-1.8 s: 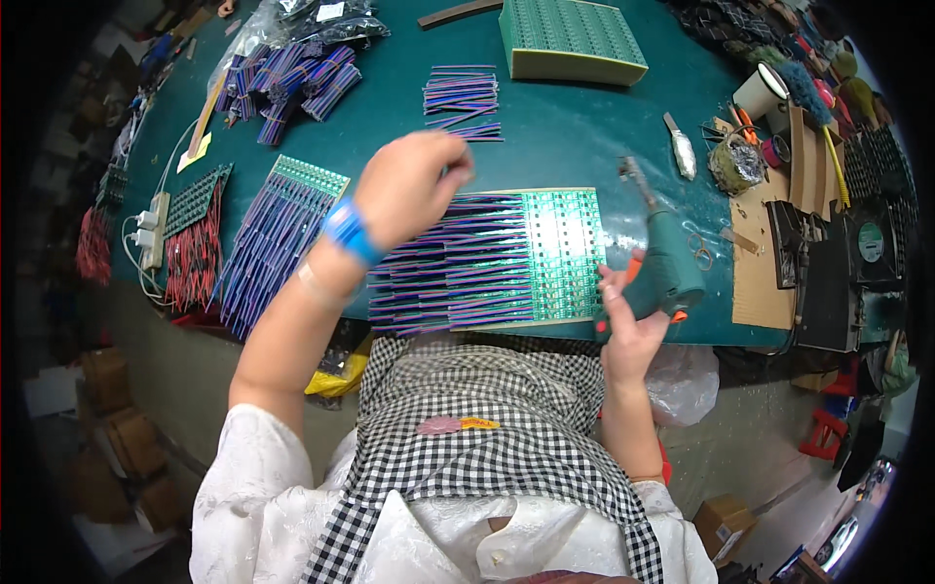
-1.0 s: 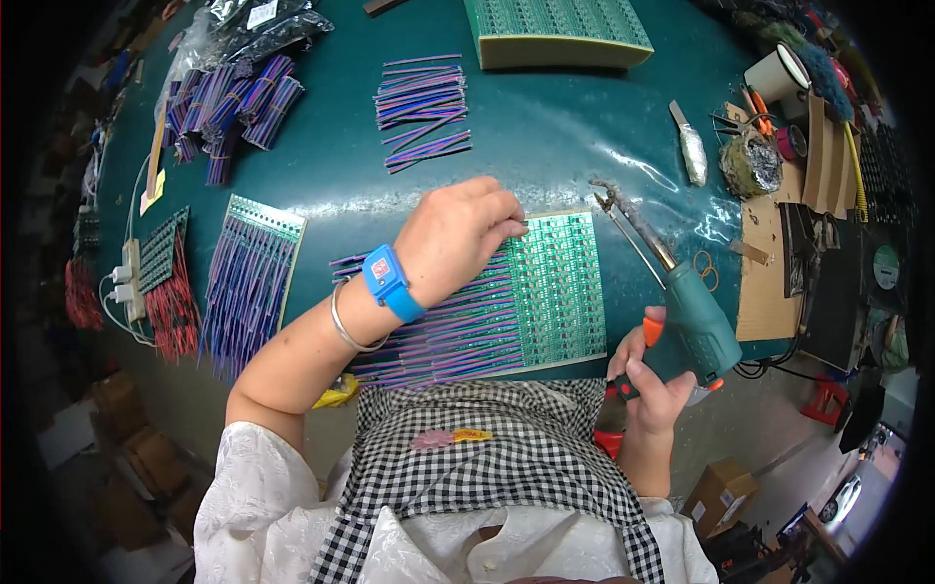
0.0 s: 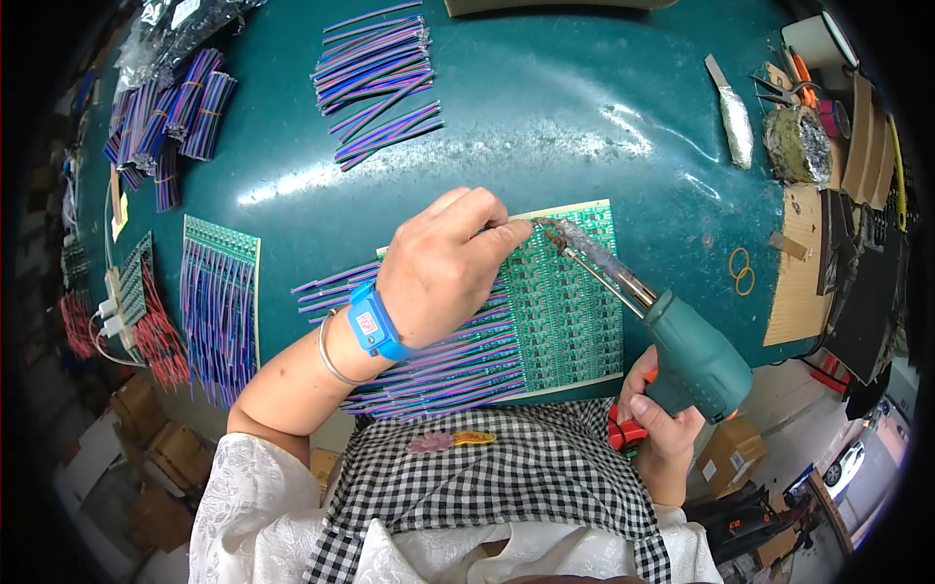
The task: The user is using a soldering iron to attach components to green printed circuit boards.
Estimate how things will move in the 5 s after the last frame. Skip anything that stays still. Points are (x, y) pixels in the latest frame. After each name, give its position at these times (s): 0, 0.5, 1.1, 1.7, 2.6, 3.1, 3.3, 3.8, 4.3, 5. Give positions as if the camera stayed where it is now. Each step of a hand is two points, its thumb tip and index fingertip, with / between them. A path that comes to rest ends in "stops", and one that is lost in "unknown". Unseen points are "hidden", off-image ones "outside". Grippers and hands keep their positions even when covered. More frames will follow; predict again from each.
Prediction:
teal soldering gun: (684, 342) (701, 344) (700, 345) (699, 345) (708, 345) (709, 342) (706, 340) (703, 352) (703, 353) (710, 356)
right hand: (630, 401)/(650, 349) (643, 406)/(658, 350) (641, 407)/(656, 353) (638, 406)/(652, 356) (644, 410)/(657, 350) (642, 408)/(656, 348) (641, 406)/(655, 346) (637, 410)/(654, 356) (636, 412)/(656, 351) (643, 416)/(659, 349)

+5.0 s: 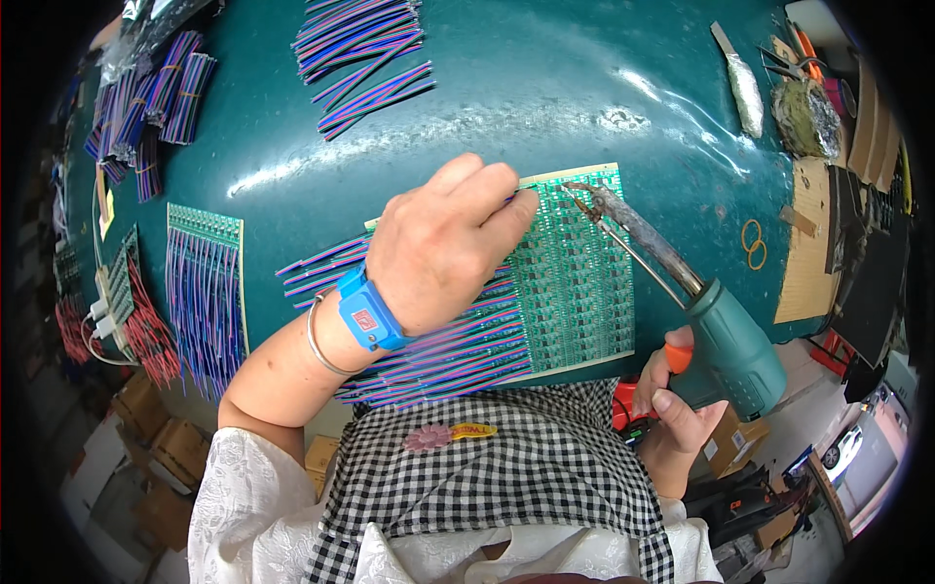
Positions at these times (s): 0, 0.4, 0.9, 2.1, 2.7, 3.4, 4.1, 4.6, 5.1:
teal soldering gun: (725, 333) (741, 333) (749, 341) (704, 341) (700, 336) (710, 338) (697, 339) (715, 344) (694, 342)
short multicolored ribbon wire: (497, 196) (495, 195) (450, 205) stops
short multicolored ribbon wire: (380, 107) (380, 107) (418, 89) (494, 213) (495, 212) (497, 212) stops
left hand: (493, 230)/(524, 201) (491, 228)/(510, 205) (410, 91)/(399, 85) (494, 231)/(530, 215) (493, 231)/(531, 214) (491, 234)/(528, 214) stops
right hand: (656, 398)/(670, 325) (672, 392)/(693, 322) (677, 398)/(700, 328) (638, 408)/(654, 336) (635, 400)/(652, 343) (642, 402)/(662, 340) (633, 400)/(658, 351) (644, 405)/(663, 349) (635, 396)/(658, 351)

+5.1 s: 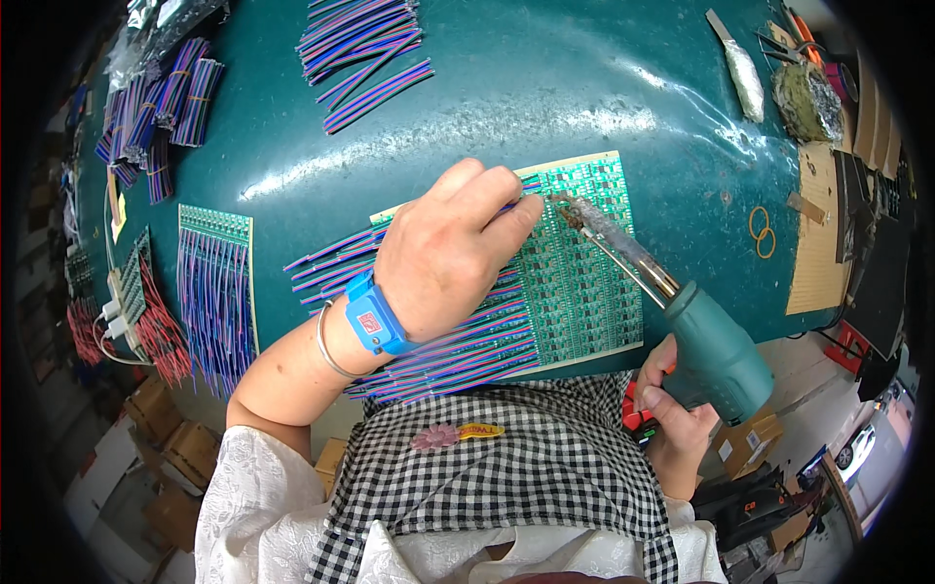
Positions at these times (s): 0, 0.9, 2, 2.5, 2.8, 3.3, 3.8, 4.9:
teal soldering gun: (704, 334) (724, 338) (756, 337) (748, 338) (745, 339) (723, 342) (715, 341) (714, 342)
short multicolored ribbon wire: (505, 207) hidden (455, 207) (455, 207) (455, 207) hidden hidden hidden
short multicolored ribbon wire: (380, 99) (380, 99) hidden (410, 95) (406, 96) (495, 212) (500, 214) (504, 219)
left hand: (495, 232)/(532, 207) (501, 238)/(536, 206) (418, 81)/(405, 77) (413, 103)/(398, 98) (401, 86)/(392, 79) (492, 227)/(527, 213) (499, 230)/(538, 217) (497, 239)/(535, 219)
right hand: (644, 392)/(667, 344) (654, 397)/(677, 341) (681, 393)/(706, 324) (675, 392)/(699, 325) (671, 394)/(696, 325) (651, 407)/(670, 332) (648, 409)/(662, 343) (648, 405)/(667, 346)

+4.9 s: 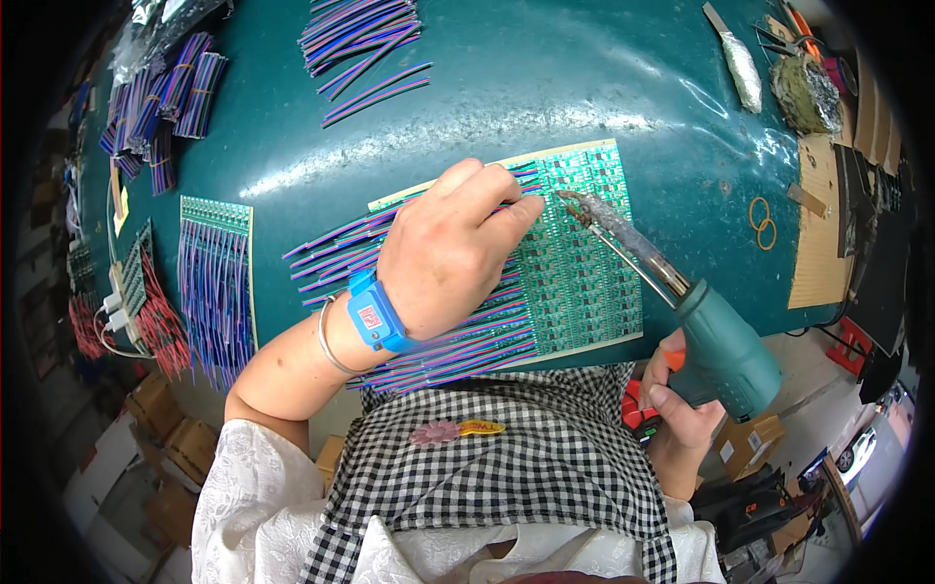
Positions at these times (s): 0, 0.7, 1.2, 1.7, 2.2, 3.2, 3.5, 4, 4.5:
teal soldering gun: (716, 333) (718, 336) (721, 337) (703, 341) (720, 342) (884, 267) hidden (792, 300) (730, 311)
short multicolored ribbon wire: (503, 206) (501, 205) (505, 208) (504, 208) (508, 208) (474, 204) (464, 203) stops
short multicolored ribbon wire: (377, 88) (377, 88) (377, 88) (377, 88) (377, 88) (377, 88) (377, 88) (398, 76) (405, 70)
left hand: (496, 227)/(534, 206) (495, 224)/(534, 206) (497, 232)/(535, 209) (498, 229)/(537, 210) (499, 232)/(538, 211) (502, 222)/(542, 211) (436, 181)/(440, 167) (416, 82)/(395, 67) (423, 75)/(407, 64)
right hand: (649, 397)/(668, 337) (650, 401)/(668, 341) (653, 401)/(670, 346) (645, 392)/(665, 353) (652, 401)/(667, 336) (836, 286)/(854, 244) (860, 329)/(887, 286) (721, 363)/(756, 287) (664, 376)/(686, 301)

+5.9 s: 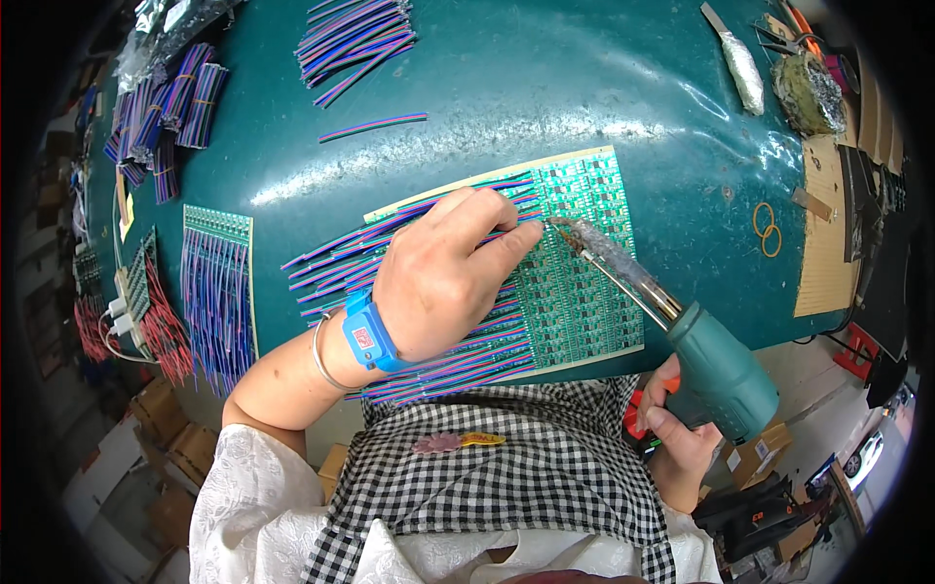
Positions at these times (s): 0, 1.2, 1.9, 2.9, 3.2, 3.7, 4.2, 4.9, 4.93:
teal soldering gun: (710, 358) (729, 358) (718, 360) (734, 363) (710, 353) (743, 350) (748, 352) (731, 378) (730, 379)
short multicolored ribbon wire: (498, 234) (504, 236) hidden hidden hidden hidden (459, 230) hidden hidden
short multicolored ribbon wire: (373, 126) (373, 126) (373, 126) (373, 126) (373, 126) (373, 126) (379, 126) (503, 240) (504, 241)
left hand: (496, 250)/(535, 230) (496, 262)/(534, 234) (495, 264)/(533, 235) (503, 275)/(532, 237) (504, 272)/(534, 234) (499, 274)/(524, 240) (389, 126)/(377, 114) (496, 263)/(536, 235) (496, 265)/(535, 238)
right hand: (644, 413)/(670, 360) (658, 417)/(678, 362) (654, 415)/(675, 369) (661, 426)/(676, 357) (646, 420)/(659, 352) (676, 411)/(696, 338) (678, 411)/(701, 340) (662, 434)/(685, 366) (660, 435)/(683, 368)

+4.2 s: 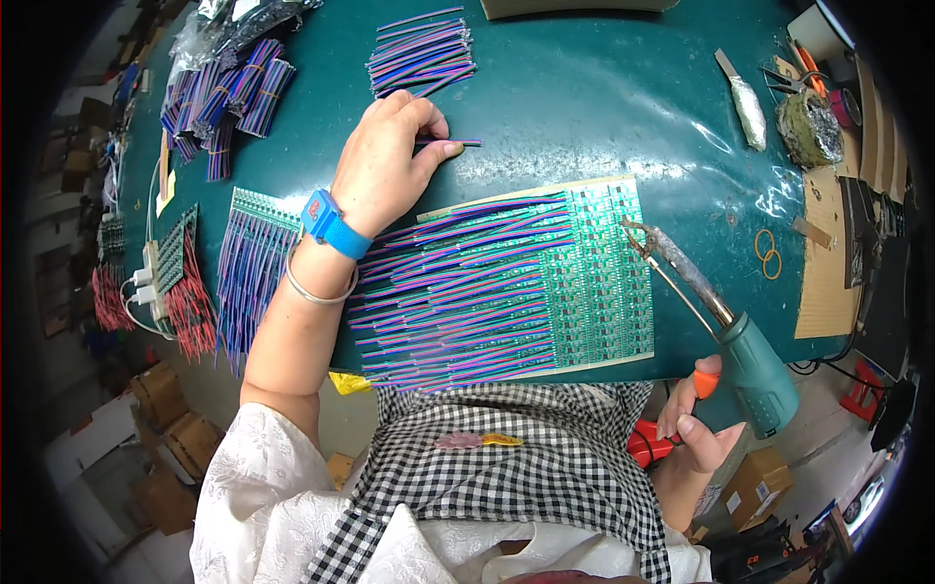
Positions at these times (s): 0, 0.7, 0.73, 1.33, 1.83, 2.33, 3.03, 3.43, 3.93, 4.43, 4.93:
teal soldering gun: (749, 362) (734, 388) (734, 389) (720, 386) (734, 384) (736, 384) (720, 383) (735, 382) (724, 386) (735, 385) (719, 388)
short multicolored ribbon wire: (438, 142) (538, 249) (539, 250) (541, 260) (542, 257) (543, 255) (543, 255) (544, 255) (548, 258) (557, 251) hidden
left hand: (446, 143)/(437, 132) (530, 269)/(567, 247) (529, 272)/(566, 249) (527, 280)/(564, 256) (529, 272)/(565, 258) (527, 274)/(567, 258) (526, 277)/(570, 256) (527, 277)/(568, 256) (529, 284)/(566, 259) stops
right hand: (685, 417)/(707, 353) (669, 440)/(691, 379) (667, 440)/(690, 380) (653, 435)/(676, 385) (665, 435)/(687, 383) (668, 434)/(689, 381) (653, 430)/(676, 394) (668, 433)/(686, 380) (657, 433)/(681, 397) (668, 434)/(688, 382) (656, 431)/(676, 397)

